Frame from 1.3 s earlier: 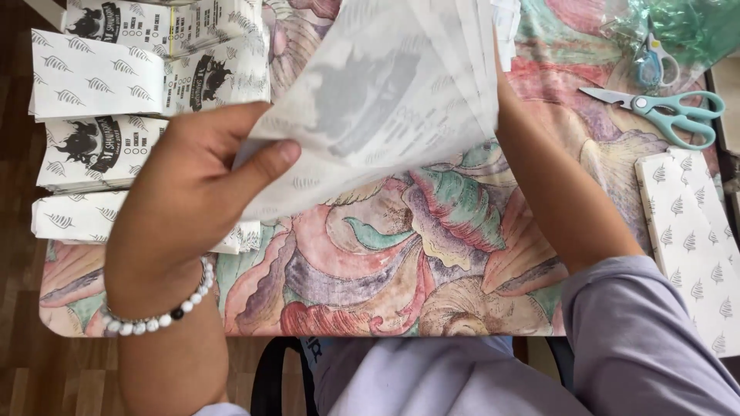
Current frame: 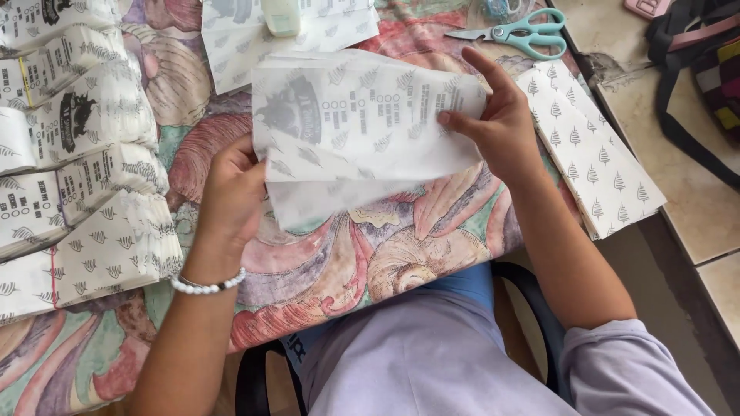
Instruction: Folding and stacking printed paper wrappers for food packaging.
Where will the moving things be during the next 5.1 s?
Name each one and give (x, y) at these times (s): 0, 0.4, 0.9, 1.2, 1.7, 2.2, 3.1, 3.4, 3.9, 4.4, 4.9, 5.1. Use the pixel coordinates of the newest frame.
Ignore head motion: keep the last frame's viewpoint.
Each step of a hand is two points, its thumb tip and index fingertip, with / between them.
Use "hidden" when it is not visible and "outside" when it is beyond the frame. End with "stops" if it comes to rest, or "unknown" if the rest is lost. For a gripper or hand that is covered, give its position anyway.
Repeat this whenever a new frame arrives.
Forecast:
sheaf of white printed paper wrappers: (370, 129) (374, 152) (359, 148) (374, 199) (367, 174) (361, 212) (378, 188) (378, 188) (384, 176) (377, 190) stops
left hand: (286, 157)/(283, 135) (297, 172)/(300, 148) (285, 173)/(289, 163) (291, 209)/(292, 199) (278, 214)/(275, 194) (274, 217)/(274, 192) (292, 215)/(285, 203) (278, 225)/(268, 214) (296, 227)/(289, 218) (285, 220)/(280, 208) (287, 213)/(283, 208) (285, 214)/(281, 214)
right hand: (440, 119)/(463, 52) (455, 126)/(476, 60) (455, 148)/(501, 93) (474, 163)/(510, 100) (450, 173)/(501, 120) (443, 174)/(489, 115) (447, 173)/(504, 117) (460, 173)/(514, 126) (441, 187)/(475, 148) (442, 183)/(474, 141) (439, 188)/(486, 131) (450, 188)/(488, 135)

